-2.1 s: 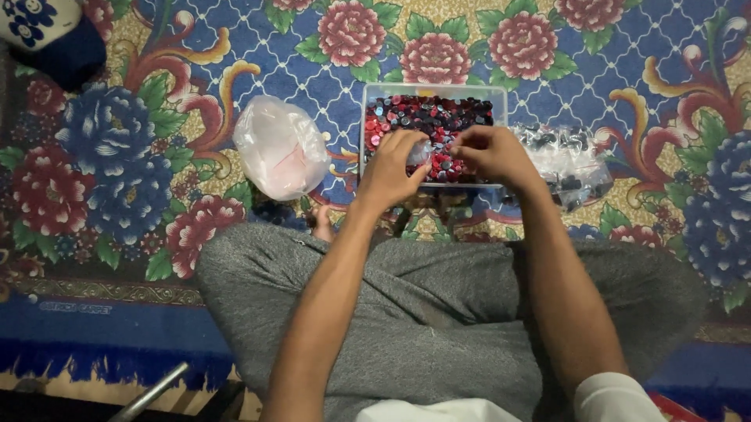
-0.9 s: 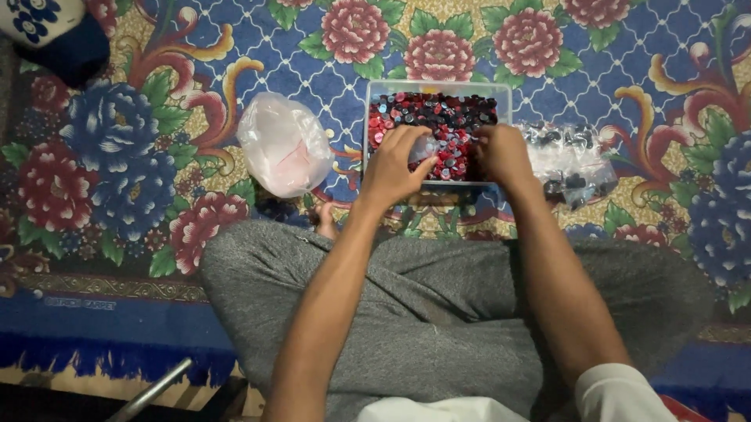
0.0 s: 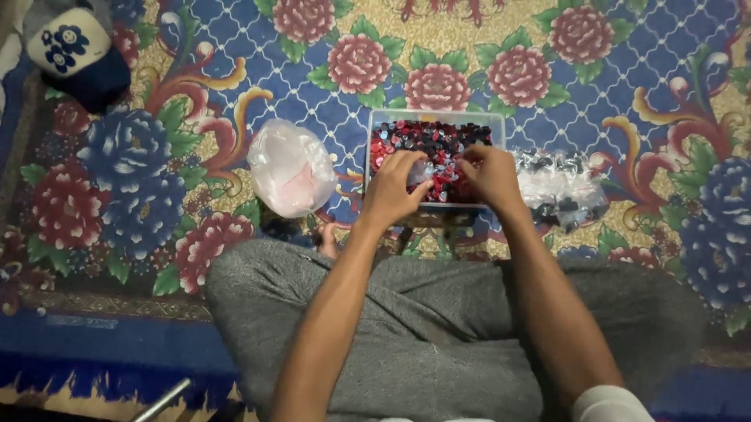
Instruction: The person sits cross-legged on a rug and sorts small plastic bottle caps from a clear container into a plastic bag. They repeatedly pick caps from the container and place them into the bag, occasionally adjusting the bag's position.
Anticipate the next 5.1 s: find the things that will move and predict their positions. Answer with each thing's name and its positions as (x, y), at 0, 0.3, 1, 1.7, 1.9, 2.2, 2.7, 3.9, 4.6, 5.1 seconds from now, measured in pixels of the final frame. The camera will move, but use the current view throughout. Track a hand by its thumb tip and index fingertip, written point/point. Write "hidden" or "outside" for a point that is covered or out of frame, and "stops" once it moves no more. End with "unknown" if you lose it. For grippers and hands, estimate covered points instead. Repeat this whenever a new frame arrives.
small clear zip bag: (419, 173) (423, 177) (537, 159) hidden hidden hidden hidden hidden hidden hidden
small clear zip bag: hidden hidden hidden hidden hidden hidden (246, 154) (418, 178) (434, 174) (433, 183)
left hand: (429, 187)/(427, 158) (428, 194)/(432, 163) (393, 178)/(391, 161) (294, 177)/(309, 156) (304, 182)/(306, 155) (289, 175)/(293, 154) (252, 161)/(255, 156) (408, 170)/(392, 158) (427, 180)/(430, 177) (425, 188)/(428, 182)
right hand: (457, 165)/(457, 158) (436, 181)/(433, 174) (532, 162)/(536, 150) (575, 184)/(559, 184) (560, 172)/(555, 171) (542, 169)/(535, 166) (482, 171)/(479, 169) (437, 180)/(445, 177) (432, 186)/(432, 178) (436, 190)/(438, 181)

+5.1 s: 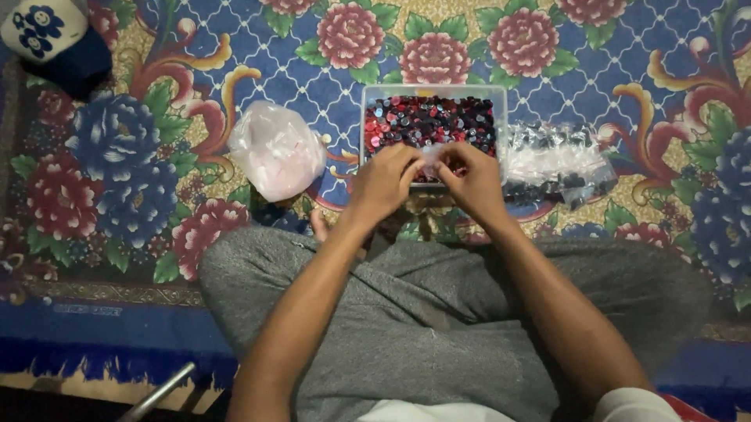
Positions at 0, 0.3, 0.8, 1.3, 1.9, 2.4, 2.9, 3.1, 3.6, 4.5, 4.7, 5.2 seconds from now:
small clear zip bag: (429, 162) (430, 174) (437, 179) (433, 175) (379, 129) (384, 130) (388, 135) (392, 138) (414, 156) (403, 152) (407, 153) (412, 156)
left hand: (421, 167)/(425, 161) (428, 192)/(444, 145) (440, 198)/(450, 162) (430, 187)/(445, 153) (401, 146)/(380, 103) (405, 148)/(389, 107) (404, 154)/(393, 112) (406, 157)/(398, 116) (418, 178)/(421, 136) (409, 172)/(407, 136) (411, 172)/(410, 136) (417, 176)/(420, 137)
right hand: (433, 169)/(434, 160) (429, 177)/(432, 166) (440, 176)/(438, 177) (432, 173)/(431, 169) (409, 167)/(394, 160) (423, 167)/(420, 160) (423, 168)/(419, 161) (431, 163)/(429, 157) (424, 164)/(424, 158) (437, 171)/(430, 163) (440, 163)/(434, 154) (428, 159)/(423, 150)

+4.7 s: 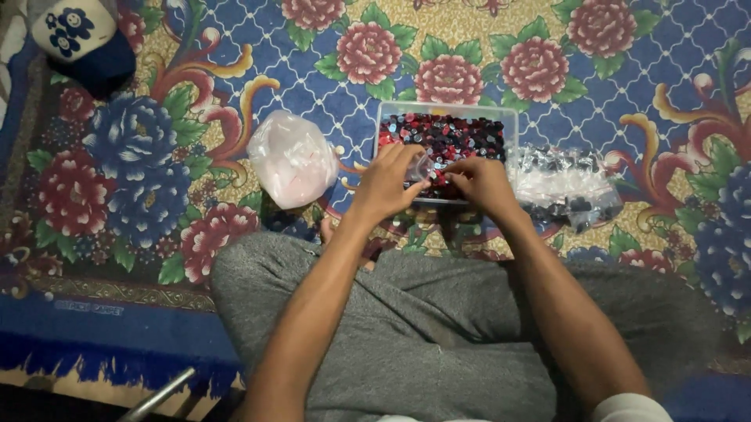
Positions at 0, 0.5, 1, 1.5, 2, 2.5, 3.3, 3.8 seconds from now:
right hand: (450, 180)/(444, 171) (440, 176)/(436, 167) (447, 186)/(439, 178) (442, 184)/(440, 178) (443, 179)/(440, 175) (452, 166)/(449, 161) (438, 194)/(434, 186) (445, 172)/(441, 170)

